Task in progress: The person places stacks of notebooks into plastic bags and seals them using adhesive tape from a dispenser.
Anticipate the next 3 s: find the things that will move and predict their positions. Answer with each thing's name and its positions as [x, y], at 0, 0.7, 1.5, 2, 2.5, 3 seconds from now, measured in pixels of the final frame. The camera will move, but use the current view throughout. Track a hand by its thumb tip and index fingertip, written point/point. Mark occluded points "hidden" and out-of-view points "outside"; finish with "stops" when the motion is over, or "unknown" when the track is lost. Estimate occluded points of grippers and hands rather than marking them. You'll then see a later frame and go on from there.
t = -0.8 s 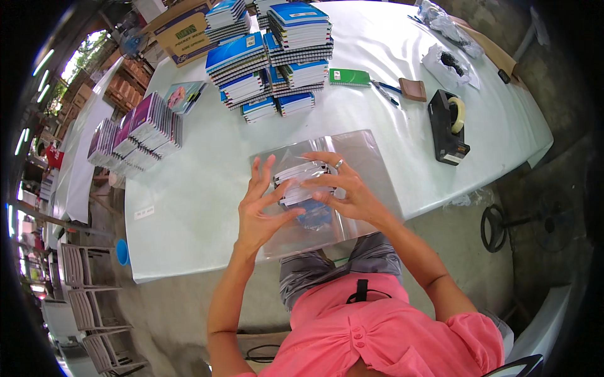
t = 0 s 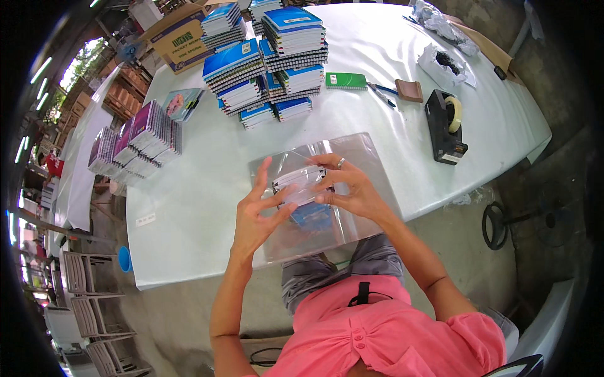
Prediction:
strip of clear adhesive tape: hidden hidden hidden hidden [458, 151] [432, 173]
left hand: [294, 208]/[292, 185] [296, 185]/[295, 154] [294, 222]/[303, 175] [295, 215]/[309, 178] stops
right hand: [317, 203]/[316, 191] [308, 179]/[310, 164] [313, 185]/[302, 178] [441, 129]/[442, 124] [460, 140]/[457, 141] [425, 163]/[425, 163]

